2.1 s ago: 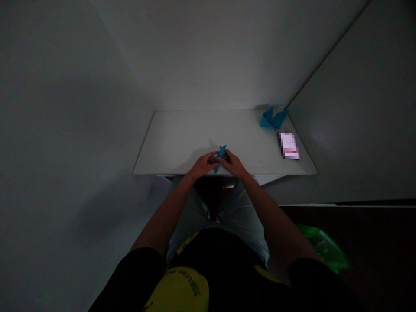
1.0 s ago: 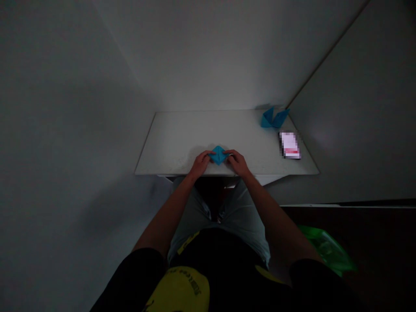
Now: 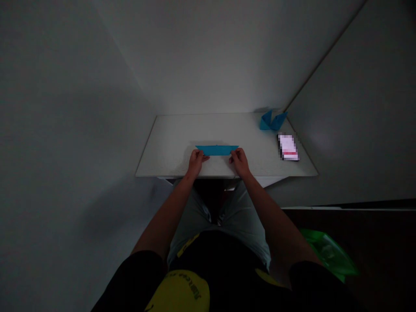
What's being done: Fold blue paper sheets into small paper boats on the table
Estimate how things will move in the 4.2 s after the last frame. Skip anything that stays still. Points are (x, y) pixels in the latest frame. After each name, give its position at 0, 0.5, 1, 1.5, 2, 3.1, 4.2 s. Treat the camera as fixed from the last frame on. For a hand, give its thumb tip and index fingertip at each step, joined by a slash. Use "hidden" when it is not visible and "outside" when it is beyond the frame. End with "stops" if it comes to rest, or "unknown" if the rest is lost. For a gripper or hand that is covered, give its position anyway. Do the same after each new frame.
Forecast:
blue origami paper: (217, 150) (217, 154) (216, 154) (216, 161) (215, 161) (253, 125) (253, 125)
blue origami paper: (266, 121) (266, 121) (266, 121) (266, 121) (266, 121) (266, 121) (213, 146)
left hand: (203, 148)/(202, 152) (211, 153)/(209, 156) (199, 147)/(200, 149) (204, 150)/(202, 153) (202, 150)/(198, 150) (202, 153)/(201, 156) (203, 149)/(198, 144)
right hand: (231, 150)/(234, 153) (224, 155)/(231, 152) (229, 152)/(231, 156) (229, 168)/(227, 163) (230, 172)/(226, 171) (262, 129)/(262, 127) (220, 159)/(214, 158)

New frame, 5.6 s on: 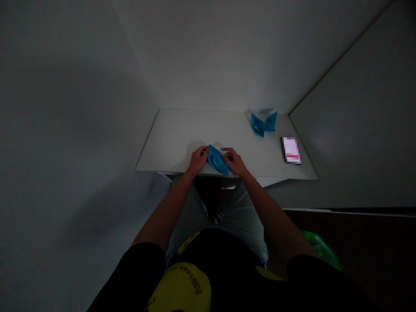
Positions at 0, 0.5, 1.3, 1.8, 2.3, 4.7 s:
blue origami paper: (218, 160) (216, 163) (216, 166) (214, 160) (220, 155) (227, 156)
left hand: (209, 147)/(210, 149) (210, 151)/(210, 150) (212, 153)/(211, 153) (205, 147)/(206, 150) (216, 155)/(209, 151) (207, 145)/(206, 149)
right hand: (222, 157)/(220, 151) (219, 158)/(217, 159) (218, 161)/(218, 158) (221, 158)/(221, 156) (225, 154)/(226, 148) (255, 144)/(252, 153)

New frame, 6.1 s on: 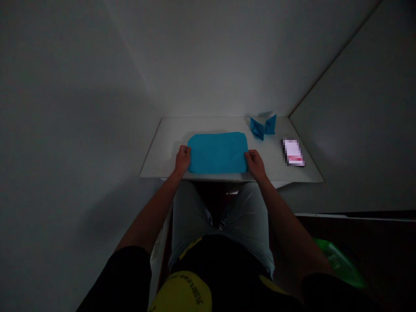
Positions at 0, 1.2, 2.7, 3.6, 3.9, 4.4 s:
blue origami paper: (257, 129) (257, 129) (257, 129) (219, 161) stops
blue origami paper: (218, 153) (209, 166) (167, 148) stops
left hand: (190, 148)/(189, 150) (204, 176)/(204, 157) (172, 156)/(170, 150) (213, 151)/(213, 156) (216, 153)/(214, 149) (212, 152)/(211, 150)
right hand: (244, 152)/(245, 155) (208, 159)/(205, 151) (256, 143)/(261, 138) (224, 162)/(224, 157) (224, 163)/(223, 159) (222, 167)/(220, 158)

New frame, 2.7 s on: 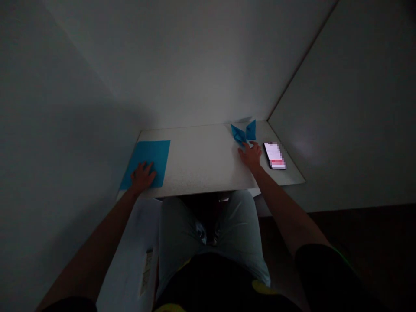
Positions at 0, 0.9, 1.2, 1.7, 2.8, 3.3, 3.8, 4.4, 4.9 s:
blue origami paper: (239, 135) (204, 171) (205, 170) (203, 171) (200, 173) (201, 174) (202, 168) stops
left hand: (154, 172)/(152, 164) (197, 162)/(197, 166) (200, 164)/(197, 159) (196, 163)/(194, 161) (198, 163)/(197, 163) (197, 163)/(197, 164) (193, 154)/(195, 158) (198, 162)/(197, 162) (197, 162)/(197, 162)
right hand: (240, 149)/(244, 143) (208, 173)/(208, 168) (209, 174)/(207, 169) (207, 179)/(204, 169) (205, 181)/(201, 171) (205, 181)/(201, 170) (207, 178)/(206, 164) (209, 176)/(210, 158) (211, 171)/(210, 163)

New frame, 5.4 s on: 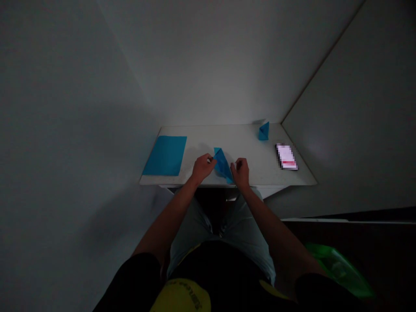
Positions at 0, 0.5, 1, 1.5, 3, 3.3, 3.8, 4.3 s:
left hand: (214, 161)/(214, 163) (214, 165)/(213, 167) (199, 155)/(198, 158) (200, 149)/(198, 150) (216, 171)/(215, 161) (217, 176)/(212, 161) (216, 167)/(207, 158) (220, 160)/(211, 156)
right hand: (231, 164)/(234, 163) (223, 158)/(224, 162) (242, 152)/(244, 159) (247, 156)/(250, 163) (223, 167)/(223, 157) (222, 167)/(223, 157) (227, 171)/(229, 158) (226, 171)/(229, 158)

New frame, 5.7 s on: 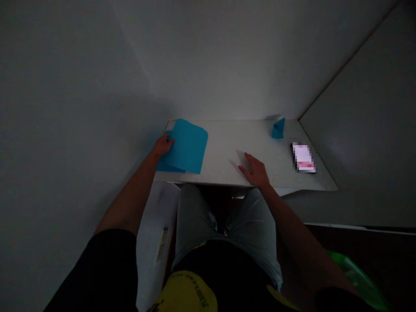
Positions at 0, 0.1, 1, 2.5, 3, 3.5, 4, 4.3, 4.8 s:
blue origami paper: (186, 146) (185, 147) (173, 153) stops
blue origami paper: (278, 130) (278, 130) (278, 130) (228, 167) (226, 168) (226, 167) (228, 167) (229, 166) (234, 168)
right hand: (240, 167)/(245, 152) (240, 167)/(245, 152) (275, 140)/(273, 136) (232, 163)/(235, 162) (232, 168)/(232, 169) (233, 167)/(233, 165) (238, 163)/(237, 159) (237, 163)/(235, 160) (239, 155)/(239, 159)

